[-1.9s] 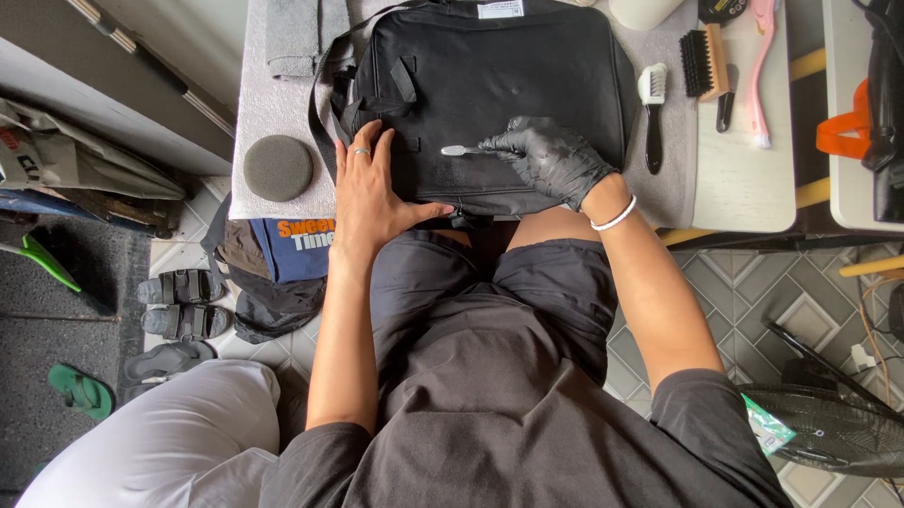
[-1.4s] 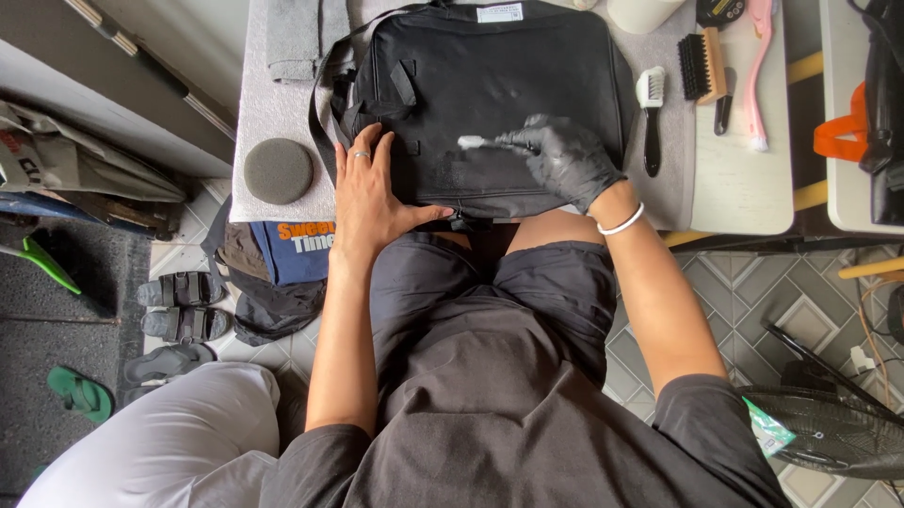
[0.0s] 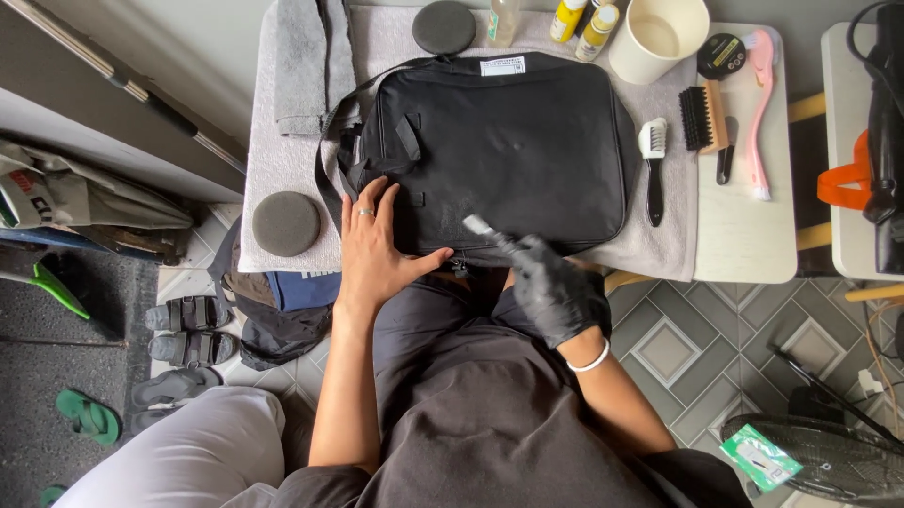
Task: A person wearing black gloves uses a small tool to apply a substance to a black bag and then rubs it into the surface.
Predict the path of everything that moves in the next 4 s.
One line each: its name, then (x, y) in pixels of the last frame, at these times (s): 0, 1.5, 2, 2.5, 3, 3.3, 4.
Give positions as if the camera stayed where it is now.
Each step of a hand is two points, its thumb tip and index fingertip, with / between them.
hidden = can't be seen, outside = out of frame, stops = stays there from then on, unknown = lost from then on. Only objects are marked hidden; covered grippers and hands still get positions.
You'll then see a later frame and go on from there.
white toothbrush: (500, 240) (521, 176) (592, 112) (677, 35) (492, 192) (484, 206) (467, 193)
right hand: (517, 265)/(500, 244) (528, 189)/(520, 185) (688, 42)/(676, 37) (693, 36)/(675, 70) (497, 198)/(497, 189) (488, 211)/(483, 201) (471, 200)/(465, 190)

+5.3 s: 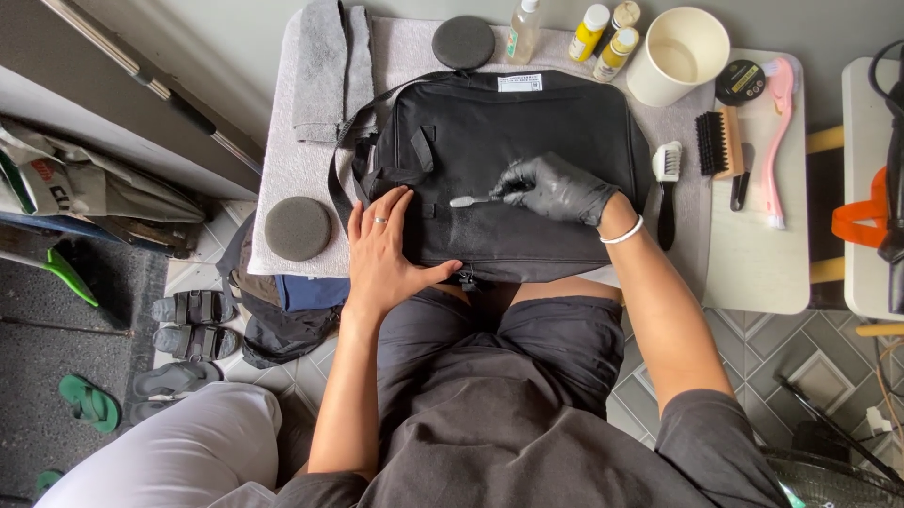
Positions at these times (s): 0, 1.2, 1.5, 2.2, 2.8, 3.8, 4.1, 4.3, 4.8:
white toothbrush: (492, 199) (473, 190) (460, 197) (453, 187) (492, 227) (445, 240) (475, 235) (508, 225) (713, 214)
left hand: (461, 267)/(412, 194) (461, 267)/(405, 188) (460, 269)/(399, 183) (459, 269)/(396, 184) (459, 268)/(406, 190) (460, 277)/(396, 184) (459, 276)/(396, 185) (461, 276)/(403, 187) (348, 222)/(296, 190)
right hand: (499, 203)/(489, 190) (472, 193)/(468, 190) (463, 201)/(456, 194) (462, 191)/(453, 183) (497, 231)/(488, 220) (455, 243)/(442, 234) (488, 241)/(482, 235) (516, 230)/(513, 225) (714, 222)/(716, 203)

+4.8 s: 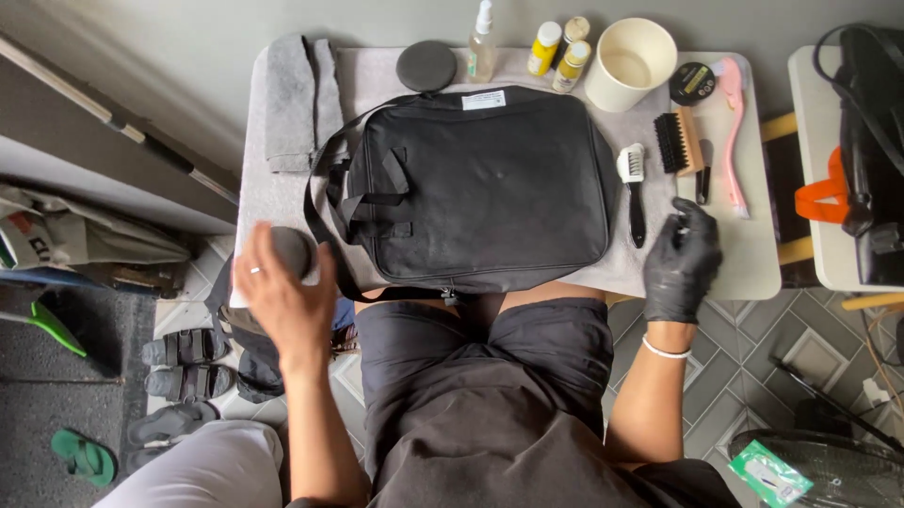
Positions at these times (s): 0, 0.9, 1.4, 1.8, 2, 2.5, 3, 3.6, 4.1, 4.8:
round dark gray sponge pad: (285, 254) (439, 249) (446, 195) (415, 190) (417, 197) (415, 199) (422, 218) (440, 250) (463, 275) (405, 256)
left hand: (325, 249)/(270, 222) (403, 241)/(415, 247) (445, 268)/(387, 176) (376, 202)/(388, 174) (390, 156)/(402, 149) (413, 150)/(408, 147) (413, 151)/(408, 151) stops
right hand: (678, 216)/(678, 197) (429, 301)/(421, 248) (448, 194)/(434, 184) (400, 200)/(398, 188) (402, 211)/(401, 202) (400, 211)/(398, 195) (420, 240)/(411, 225) (442, 270)/(424, 256) (475, 282)/(443, 275) (400, 269)/(376, 260)

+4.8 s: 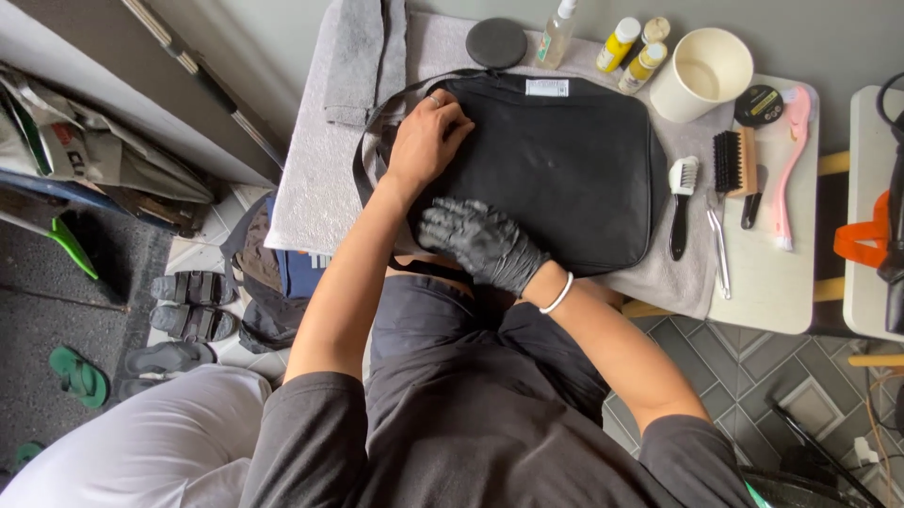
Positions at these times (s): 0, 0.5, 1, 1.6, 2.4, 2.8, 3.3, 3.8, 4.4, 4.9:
round dark gray sponge pad: (445, 229) (467, 233) (573, 240) (838, 331) (817, 278) (817, 277) (831, 277) (859, 283) (868, 279) (871, 274)
left hand: (472, 125)/(461, 130) (473, 132)/(464, 130) (474, 128)/(464, 129) (307, 194)/(303, 190) (284, 188)/(300, 228) (286, 187)/(298, 227) (284, 178)/(271, 177) (464, 243)/(447, 219) (503, 216)/(491, 197) (502, 200)/(493, 185)
right hand: (438, 240)/(416, 228) (448, 260)/(445, 229) (568, 252)/(553, 229) (869, 361)/(866, 341) (856, 290)/(826, 285) (852, 290)/(815, 289) (868, 291)/(846, 289) (888, 303)/(879, 293) (891, 297)/outside (887, 289)/(895, 291)

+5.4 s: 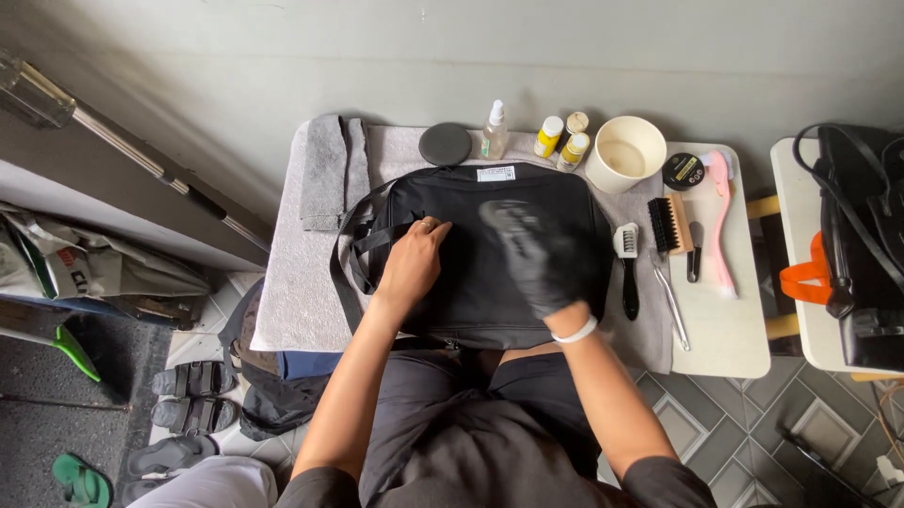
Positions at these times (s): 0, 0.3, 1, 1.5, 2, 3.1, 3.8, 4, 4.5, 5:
round dark gray sponge pad: (506, 219) (471, 229) (479, 304) (479, 203) (467, 259) (432, 269) (444, 273) (436, 268) (381, 271) (304, 306)
left hand: (432, 243)/(449, 228) (424, 234)/(443, 206) (431, 235)/(446, 206) (429, 233)/(443, 207) (429, 224)/(438, 196) (394, 244)/(407, 235) (393, 245)/(407, 236) (389, 247)/(401, 230) (376, 271)/(366, 245) (300, 286)/(298, 284)
right hand: (496, 221)/(489, 207) (455, 249)/(444, 237) (471, 317)/(463, 308) (472, 212)/(467, 196) (444, 266)/(443, 266) (417, 283)/(405, 283) (434, 278)/(430, 261) (437, 260)/(437, 243) (450, 266)/(451, 260) (452, 278)/(454, 275)

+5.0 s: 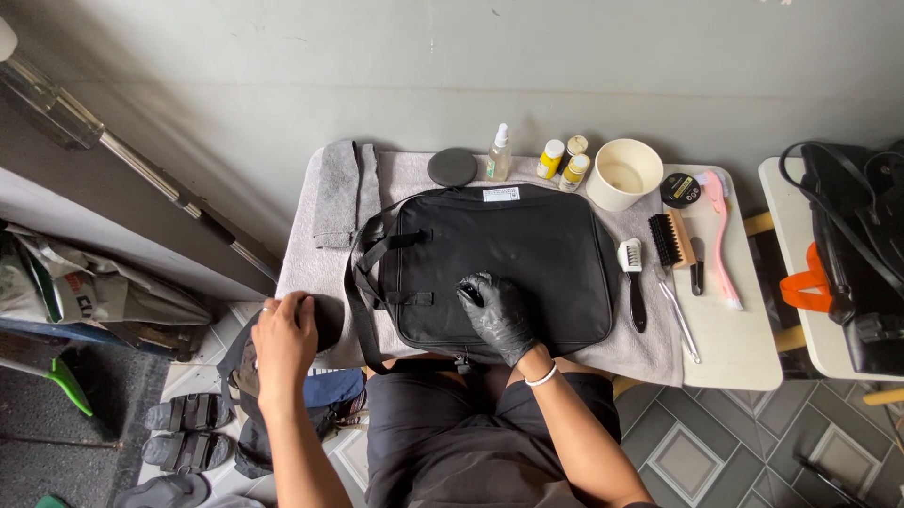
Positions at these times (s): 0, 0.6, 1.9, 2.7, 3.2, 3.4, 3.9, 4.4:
white toothbrush: (678, 315) (678, 315) (678, 315) (678, 315) (678, 315) (672, 296) (593, 270) (468, 278)
left hand: (309, 300)/(307, 299) (369, 269)/(355, 265) (571, 441)/(562, 425) (497, 335)/(566, 269) (429, 270)/(430, 258) (414, 277)/(413, 261) stops
right hand: (460, 292)/(461, 289) (461, 292)/(464, 289) (511, 297)/(511, 290) (500, 277)/(499, 271) (589, 272)/(592, 264) (663, 303)/(673, 290) (596, 277)/(598, 268) (477, 285)/(472, 282)

